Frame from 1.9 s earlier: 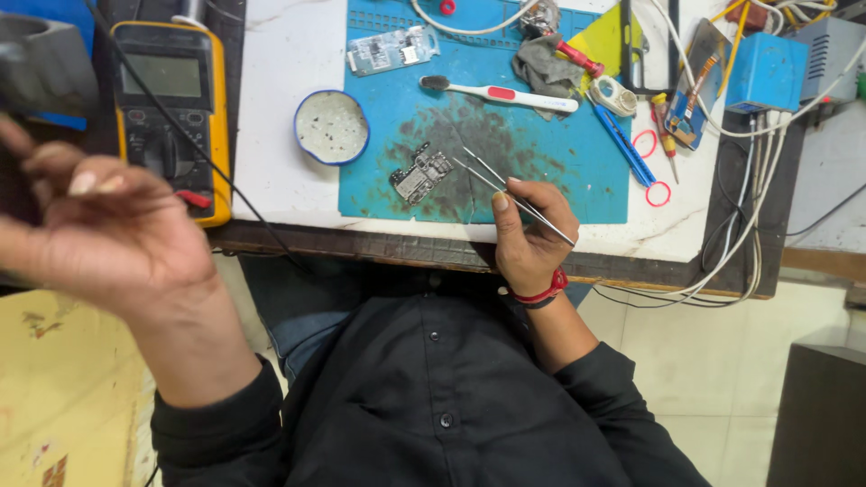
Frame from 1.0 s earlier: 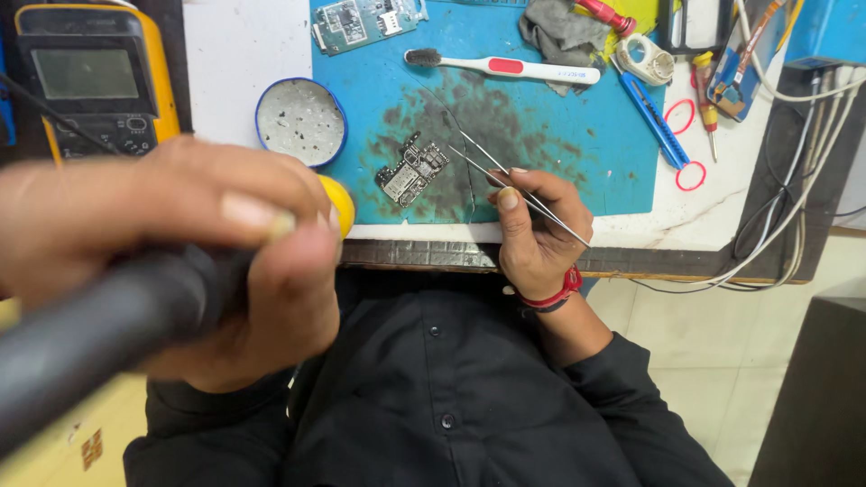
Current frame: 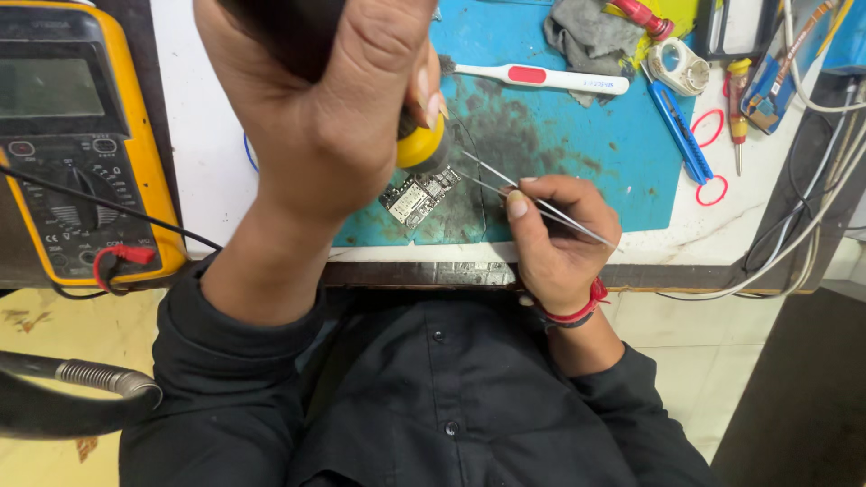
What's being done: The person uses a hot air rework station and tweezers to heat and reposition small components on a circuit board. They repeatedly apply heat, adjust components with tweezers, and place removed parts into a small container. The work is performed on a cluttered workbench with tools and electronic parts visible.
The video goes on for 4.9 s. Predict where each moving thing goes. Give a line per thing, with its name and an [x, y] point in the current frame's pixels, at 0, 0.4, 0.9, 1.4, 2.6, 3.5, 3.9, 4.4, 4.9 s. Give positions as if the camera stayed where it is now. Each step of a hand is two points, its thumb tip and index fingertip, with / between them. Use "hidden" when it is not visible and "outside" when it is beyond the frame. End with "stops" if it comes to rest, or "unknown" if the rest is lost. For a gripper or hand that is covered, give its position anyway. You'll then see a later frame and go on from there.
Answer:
left hand: outside/[416, 48] [439, 10]/[445, 35] [433, 9]/[438, 48] [429, 11]/[434, 44] [431, 10]/[433, 39] [431, 9]/[427, 45] [434, 17]/[427, 36] [436, 18]/[438, 51] [432, 22]/[430, 42]

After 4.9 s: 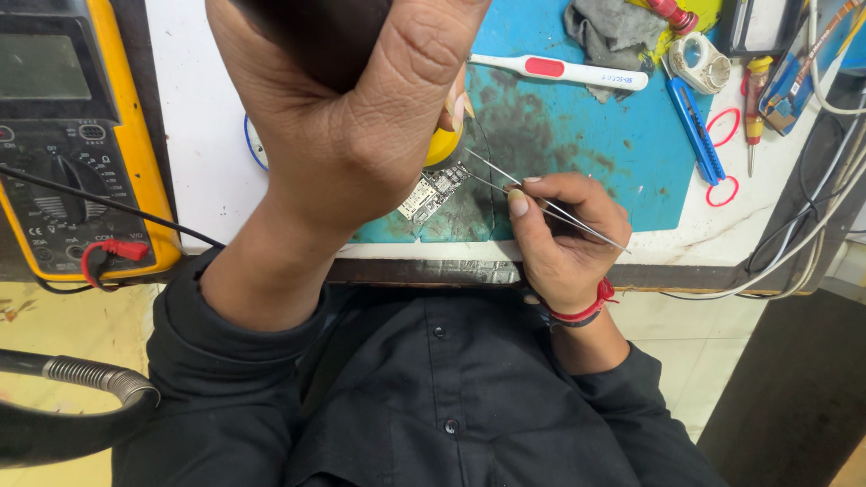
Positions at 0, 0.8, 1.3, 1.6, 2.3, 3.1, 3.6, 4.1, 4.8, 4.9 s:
left hand: [455, 8]/[451, 30] [455, 8]/[451, 30] [453, 6]/[450, 28] [451, 8]/[446, 31] [450, 12]/[438, 17] [453, 3]/[458, 23] [456, 7]/[463, 18] [457, 5]/[465, 16] [453, 3]/[447, 40] [452, 0]/[445, 39]

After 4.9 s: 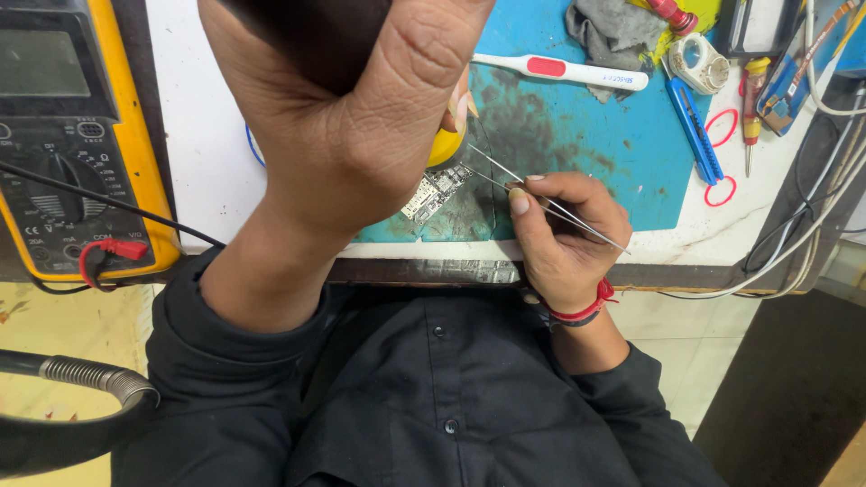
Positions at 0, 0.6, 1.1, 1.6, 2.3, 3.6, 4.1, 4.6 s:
black and yellow hot air gun: [344, 54] [232, 209] outside hidden hidden hidden hidden outside
metal tweezers: [545, 202] [541, 195] [540, 190] [539, 185] [539, 184] [541, 180] [544, 184] [545, 191]
small black circuit board: [434, 192] [434, 192] [434, 192] [434, 192] [434, 192] [434, 192] [434, 192] [430, 175]
left hand: outside/[449, 38] [201, 231]/[205, 230] outside/[27, 462] outside/[16, 484] outside outside [88, 289]/[145, 226] [425, 202]/[428, 155]
right hand: [520, 193]/[534, 180] [516, 185]/[529, 174] [512, 179]/[528, 168] [511, 173]/[525, 165] [510, 173]/[524, 162] [518, 169]/[532, 161] [520, 174]/[535, 163] [525, 182]/[538, 168]

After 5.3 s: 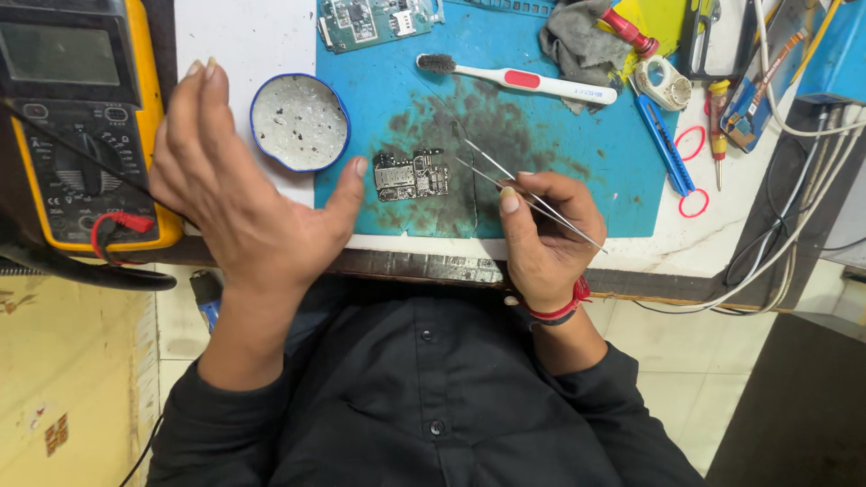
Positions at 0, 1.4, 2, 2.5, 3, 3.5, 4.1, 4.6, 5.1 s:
metal tweezers: [530, 200] [502, 219] [534, 207] [525, 211] stops
small round blue-rimmed container: [299, 123] [417, 200] [305, 124] [287, 112] stops
left hand: [356, 164]/[231, 95] [456, 232]/[383, 156] [358, 162]/[252, 86] [402, 204]/[386, 188] [398, 205]/[386, 194] stops
right hand: [511, 194]/[526, 179] [480, 218]/[496, 202] [512, 203]/[523, 189] [500, 205]/[511, 194] [497, 205]/[511, 196] stops

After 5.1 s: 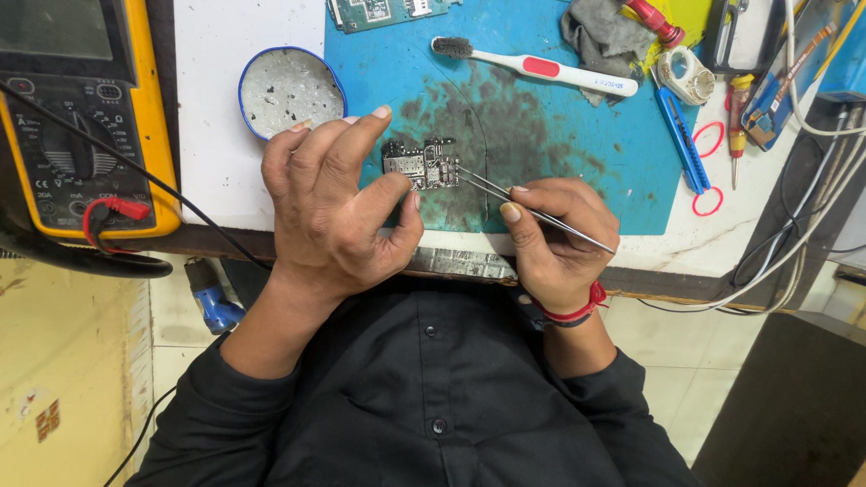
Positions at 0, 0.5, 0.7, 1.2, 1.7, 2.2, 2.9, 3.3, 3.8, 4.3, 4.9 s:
right hand: [503, 202]/[517, 192] [506, 201]/[521, 191] [509, 201]/[521, 191] [505, 202]/[520, 189] [505, 201]/[517, 190] [504, 201]/[519, 191] [504, 200]/[519, 189] [503, 201]/[517, 190] [505, 201]/[520, 191] [504, 199]/[519, 189] [527, 194]/[543, 179]

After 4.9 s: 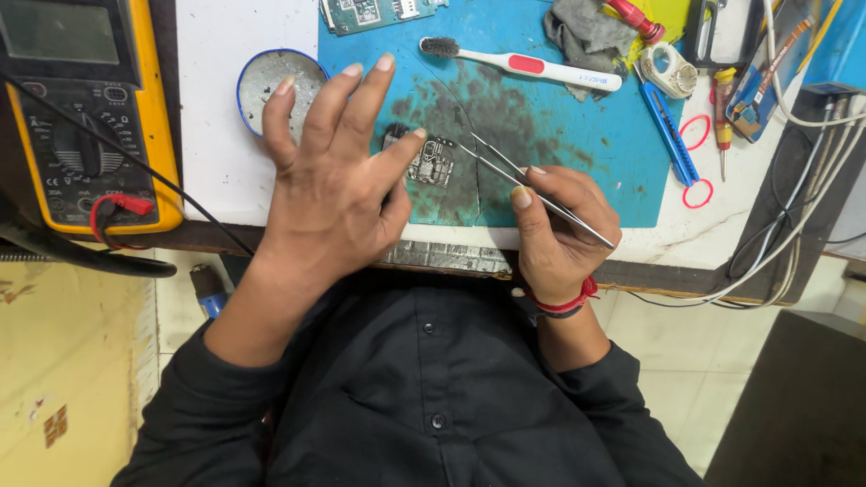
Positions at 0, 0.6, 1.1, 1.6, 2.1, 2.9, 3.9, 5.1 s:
black and yellow hot air gun: hidden hidden outside [44, 209] [172, 341] [325, 183] [387, 112] [384, 123]
metal tweezers: [539, 193] [539, 188] [535, 186] [531, 189] [529, 189] [518, 216] [507, 230] [506, 232]
left hand: [396, 175]/[409, 142] outside/[12, 203] outside/[15, 158] outside [54, 373]/[21, 376] [445, 137]/[400, 194] [524, 65]/[471, 134] [514, 74]/[459, 145]
right hand: [519, 190]/[535, 175] [524, 186]/[543, 170] [511, 178]/[529, 160] [506, 180]/[525, 162] [503, 180]/[524, 163] [489, 205]/[502, 193] [476, 214]/[488, 203] [475, 214]/[486, 205]

